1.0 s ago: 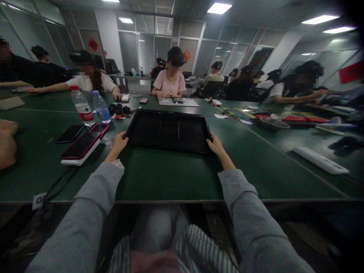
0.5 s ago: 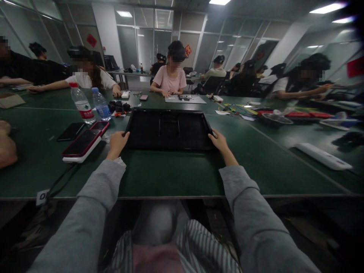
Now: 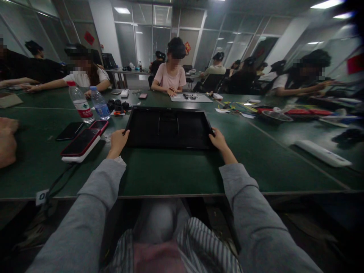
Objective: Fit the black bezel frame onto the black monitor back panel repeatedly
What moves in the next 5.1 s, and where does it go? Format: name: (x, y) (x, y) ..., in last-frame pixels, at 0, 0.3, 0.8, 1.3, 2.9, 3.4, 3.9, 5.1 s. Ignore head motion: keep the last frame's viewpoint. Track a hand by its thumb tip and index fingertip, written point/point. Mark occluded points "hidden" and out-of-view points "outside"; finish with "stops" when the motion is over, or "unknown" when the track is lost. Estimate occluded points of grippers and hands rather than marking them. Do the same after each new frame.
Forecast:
black bezel frame: (169, 127) (169, 127) (167, 128) (168, 130) (238, 122) hidden hidden (165, 129)
black monitor back panel: (169, 128) (169, 128) (167, 129) (168, 131) (238, 124) (244, 127) (251, 130) (251, 130)
left hand: (129, 131)/(127, 133) (128, 131)/(126, 132) (127, 132)/(124, 133) (127, 132)/(123, 136) (146, 125)/(149, 119) (121, 131)/(124, 134) (124, 131)/(125, 134) (124, 134)/(123, 133)
right hand: (209, 135)/(210, 127) (207, 134)/(208, 127) (206, 134)/(209, 129) (205, 133)/(204, 130) (235, 132)/(248, 127) unknown

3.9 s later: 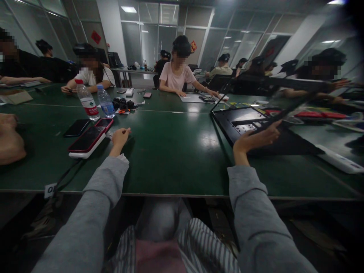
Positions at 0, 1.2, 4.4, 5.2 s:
black bezel frame: hidden (169, 128) (178, 123) (177, 125)
black monitor back panel: (259, 131) (259, 131) (178, 122) (177, 126)
left hand: (128, 129)/(129, 133) (129, 132)/(127, 131) (148, 133)/(144, 131) (151, 136)/(145, 141)

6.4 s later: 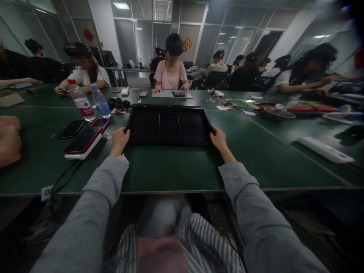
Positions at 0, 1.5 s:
left hand: (129, 130)/(128, 129) (149, 134)/(146, 124)
right hand: (211, 133)/(209, 125) (191, 132)/(193, 123)

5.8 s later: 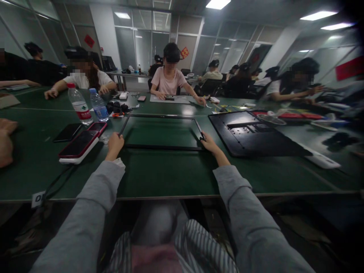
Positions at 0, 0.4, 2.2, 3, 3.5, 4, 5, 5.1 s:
black bezel frame: (162, 131) (163, 135) (173, 113) (166, 127) (166, 126) (165, 130) stops
black monitor back panel: (252, 134) (252, 134) (199, 125) (166, 127) stops
left hand: (122, 137)/(120, 135) (125, 139)/(123, 139) (137, 137)/(133, 134) (136, 143)/(133, 139) unknown
right hand: (200, 141)/(200, 130) (201, 140)/(200, 132) (215, 134)/(221, 124) (205, 133)/(207, 126) (206, 137)/(207, 127) (205, 139)/(204, 131) (201, 134)/(205, 129) (202, 134)/(205, 129)

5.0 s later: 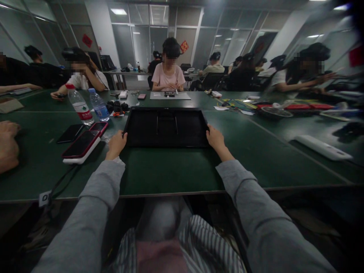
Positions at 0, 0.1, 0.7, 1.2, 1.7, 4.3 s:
black bezel frame: (166, 127) (166, 126) (166, 127) (171, 131) (201, 121) (163, 129)
black monitor back panel: (166, 127) (166, 127) (166, 127) (171, 132) (201, 123) (246, 126)
left hand: (127, 134)/(123, 134) (126, 134)/(123, 133) (127, 134)/(123, 134) (125, 132)/(124, 138) (122, 133)/(119, 140) (123, 137)/(123, 137)
right hand: (202, 130)/(207, 125) (203, 130)/(207, 125) (204, 130)/(206, 123) (210, 130)/(209, 123) (227, 128)/(232, 121) (203, 134)/(202, 129)

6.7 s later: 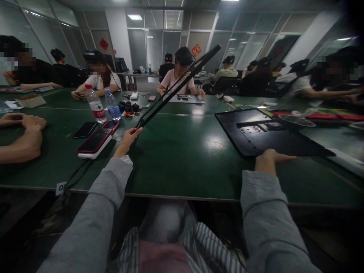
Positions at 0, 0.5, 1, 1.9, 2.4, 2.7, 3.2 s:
black bezel frame: (173, 87) (176, 86) (181, 104) (170, 131) stops
left hand: (143, 128)/(139, 134) (143, 127)/(137, 133) (146, 134)/(140, 134) (144, 156)/(137, 152) (130, 137)/(123, 132) (130, 134)/(129, 134) (131, 134)/(129, 133)

